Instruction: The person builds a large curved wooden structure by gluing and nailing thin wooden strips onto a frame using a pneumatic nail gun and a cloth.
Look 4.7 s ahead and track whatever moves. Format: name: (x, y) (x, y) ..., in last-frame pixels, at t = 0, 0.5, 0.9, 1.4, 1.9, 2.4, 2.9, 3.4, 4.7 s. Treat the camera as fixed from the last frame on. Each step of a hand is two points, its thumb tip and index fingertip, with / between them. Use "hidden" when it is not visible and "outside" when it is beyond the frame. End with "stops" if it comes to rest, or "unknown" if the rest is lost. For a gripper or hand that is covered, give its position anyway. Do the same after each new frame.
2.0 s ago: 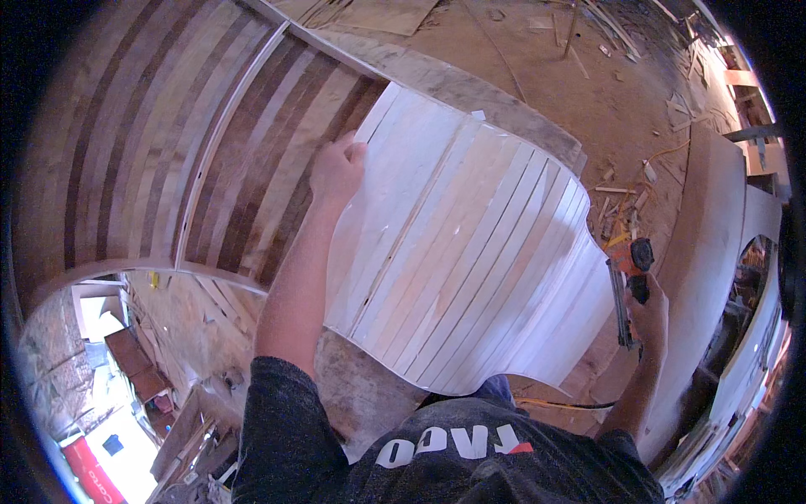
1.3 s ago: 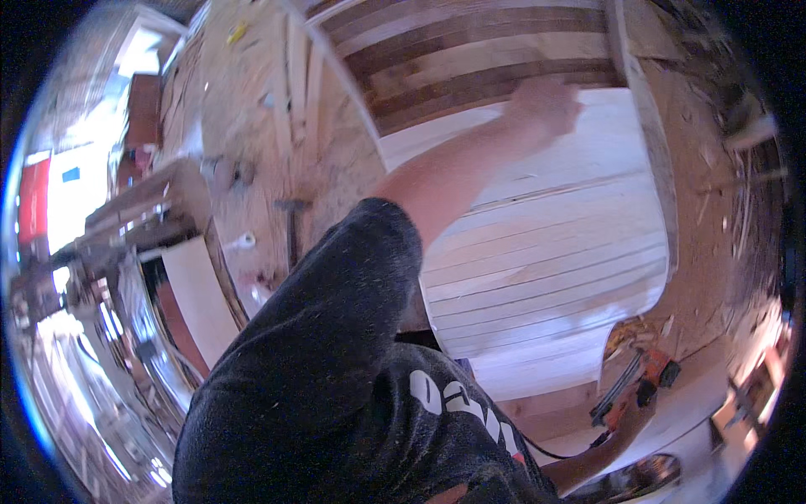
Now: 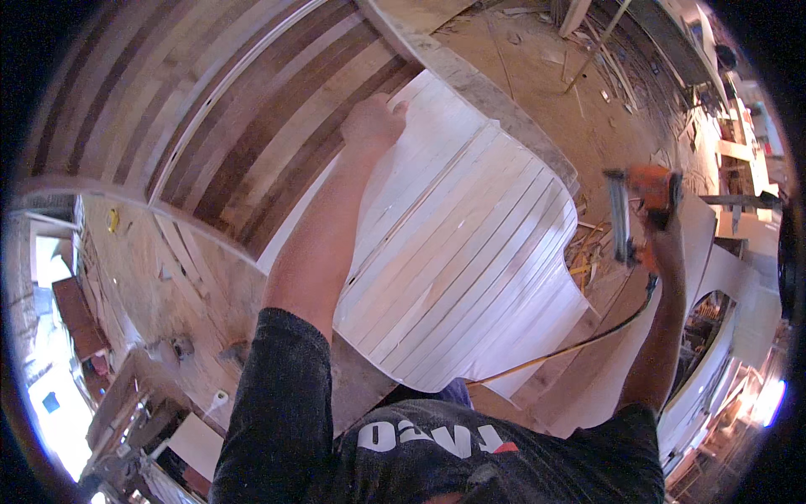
orange pneumatic nail gun: (645, 212) (567, 101) (504, 76) (482, 76) (480, 78) (481, 79) (518, 59) (417, 37) (430, 36)
left hand: (403, 107)/(384, 103) (392, 109)/(376, 108) (393, 111)/(378, 111) (399, 110)/(384, 114) (398, 110)/(383, 113) (398, 111)/(384, 113) (352, 154)/(330, 148) (355, 165)/(344, 163) (362, 162)/(353, 158)
right hand: (642, 214)/(649, 201) (557, 91)/(571, 83) (490, 72)/(505, 69) (468, 72)/(481, 73) (465, 76)/(477, 74) (467, 77)/(477, 76) (503, 53)/(517, 42) (422, 43)/(423, 27) (431, 29)/(430, 19)

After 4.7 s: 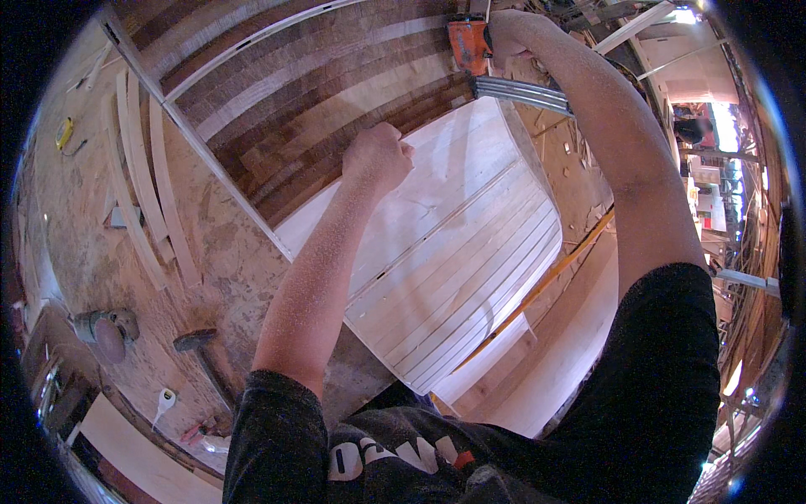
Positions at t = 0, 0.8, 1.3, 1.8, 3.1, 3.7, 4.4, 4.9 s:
orange pneumatic nail gun: (504, 63) (488, 64) (486, 64) (493, 66) (452, 77) stops
left hand: (408, 152)/(392, 144) (408, 151)/(393, 148) (406, 149)/(390, 142) (411, 149)/(396, 149) (356, 183)/(339, 174) (350, 186)/(340, 173) (352, 183)/(339, 175) (354, 180)/(341, 174)
right hand: (510, 59)/(509, 48) (481, 79)/(463, 53) (485, 78)/(474, 52) (492, 71)/(485, 52) (449, 88)/(458, 67) stops

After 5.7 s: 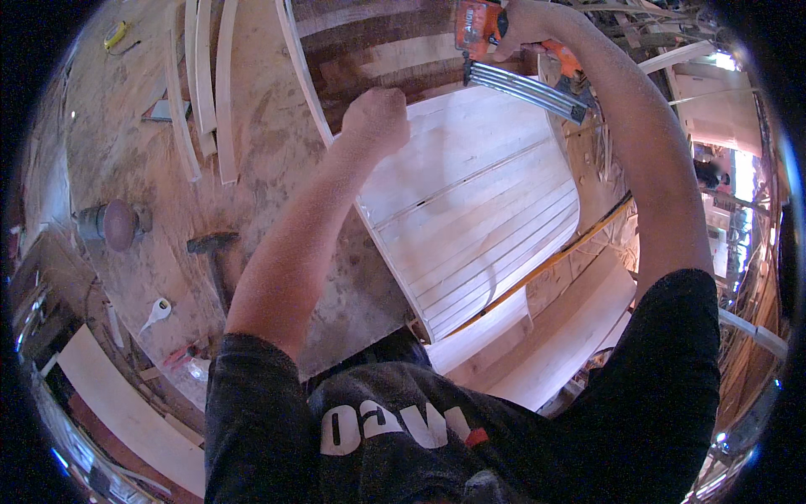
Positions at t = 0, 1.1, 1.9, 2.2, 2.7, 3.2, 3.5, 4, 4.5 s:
orange pneumatic nail gun: (514, 53) (476, 57) (556, 130) (574, 225) (460, 353) (300, 244) (306, 219) (304, 213) (305, 210)
left hand: (396, 121)/(388, 116) (357, 127)/(357, 119) (335, 123)/(342, 110) (319, 123)/(325, 115) (333, 118)/(338, 118) (382, 114)/(353, 86) (386, 123)/(363, 88) (387, 124)/(366, 92) (387, 123)/(361, 87)
right hand: (509, 61)/(519, 46) (470, 67)/(472, 41) (554, 121)/(555, 115) (587, 237)/(574, 213) (444, 387)/(469, 317) (277, 285)/(299, 222) (279, 251)/(309, 198) stops

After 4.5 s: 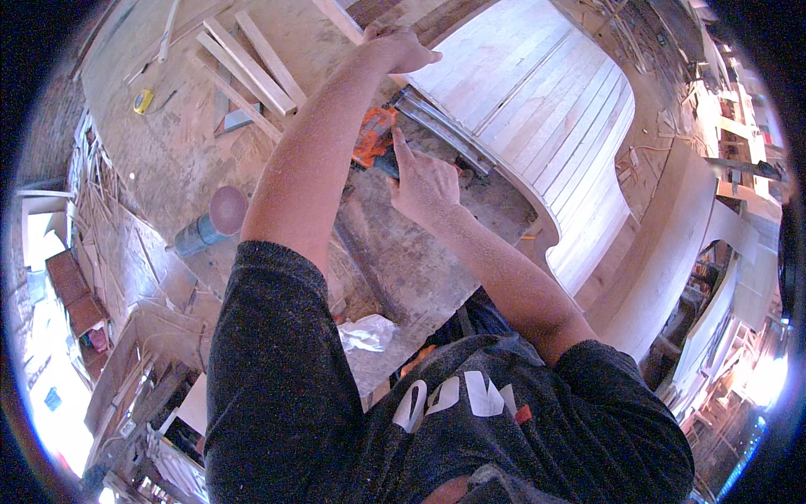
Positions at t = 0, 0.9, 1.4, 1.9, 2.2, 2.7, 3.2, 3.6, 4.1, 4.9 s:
orange pneumatic nail gun: (405, 144) (407, 140) (469, 174) (568, 20) (450, 6) (438, 3) (434, 5) (435, 4) outside outside
left hand: (440, 58)/(403, 42) (444, 61)/(411, 44) (432, 29)/(426, 16) (293, 205)/(277, 185) (319, 246)/(307, 230) (333, 236)/(320, 221) (334, 226)/(323, 211) (325, 233)/(316, 219) (324, 241)/(315, 228) (330, 235)/(320, 222)
right hand: (394, 183)/(402, 131) (393, 176)/(404, 127) (475, 190)/(475, 131) (543, 12)/outside (447, 19)/outside (436, 12)/outside (437, 15)/outside (437, 9)/outside (448, 3)/outside (452, 2)/outside

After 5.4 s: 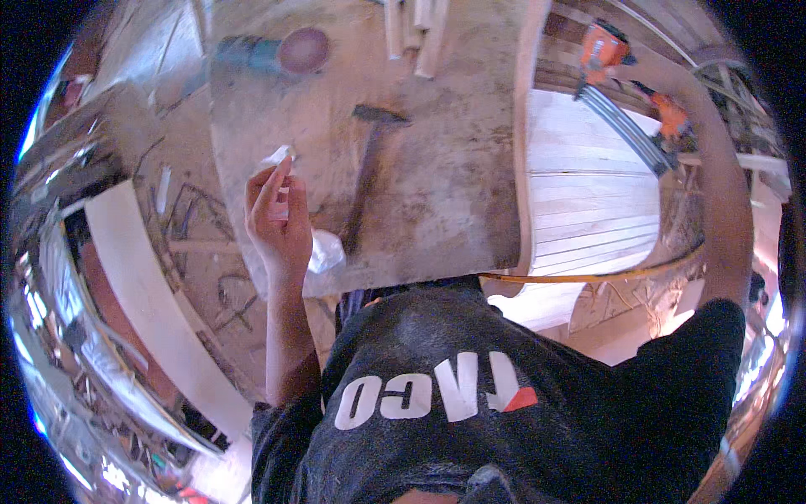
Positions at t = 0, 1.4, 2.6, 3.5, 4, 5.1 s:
orange pneumatic nail gun: (630, 96) (454, 226) stops
crumpled white cloth: (322, 252) (322, 252) (322, 252) (309, 253) (252, 366) (214, 365)
thin pale wooden strip: hidden hidden (169, 202) (166, 282) (182, 306) (177, 317)
left hand: (298, 181)/(293, 162) (211, 282)/(206, 276) (99, 262)/(127, 217) (155, 279)/(159, 265) (189, 298)/(196, 284) (198, 318)/(195, 297)
right hand: (608, 69)/(617, 65) (459, 135)/(475, 128) (263, 316)/(254, 288) (309, 237)/(323, 210) (254, 332)/(264, 303) (209, 331)/(219, 300)

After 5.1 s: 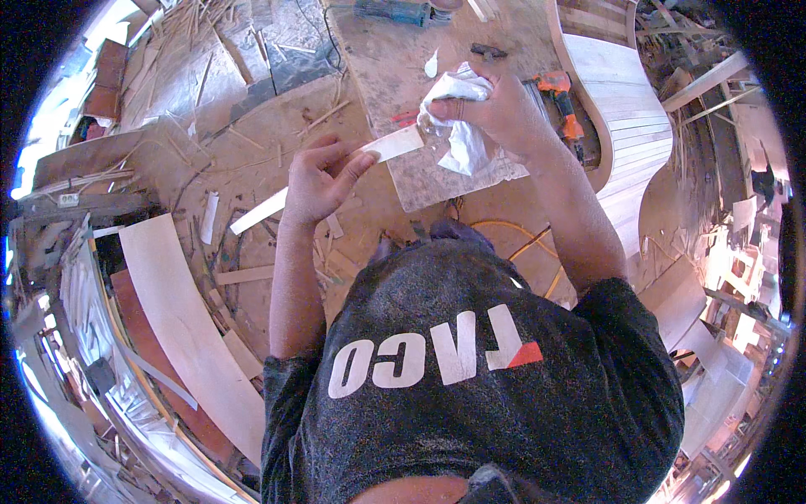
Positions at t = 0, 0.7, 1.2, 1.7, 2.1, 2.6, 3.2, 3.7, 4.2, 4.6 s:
crumpled white cloth: (458, 120) (464, 126) (465, 103) (423, 92) (393, 86) (379, 103) (422, 125) (397, 160) (411, 128) (433, 129)
thin pale wooden strip: (327, 179) (331, 174) (331, 169) (330, 184) (330, 184) (330, 167) (222, 152) (255, 151) (296, 115) (295, 106)
left hand: (373, 161)/(365, 147) (375, 155)/(368, 139) (361, 150)/(359, 140) (330, 134)/(332, 122) (328, 132)/(335, 124) (316, 122)/(325, 113) (122, 184)/(125, 166) (158, 176)/(165, 159) (249, 95)/(264, 88) (272, 92)/(288, 88)
right hand: (433, 113)/(444, 91) (438, 124)/(445, 101) (444, 88)/(455, 73) (399, 82)/(411, 65) (367, 71)/(385, 59) (354, 92)/(369, 75) (402, 110)/(408, 93) (380, 162)/(369, 138) (380, 134)/(392, 114) (413, 121)/(422, 110)

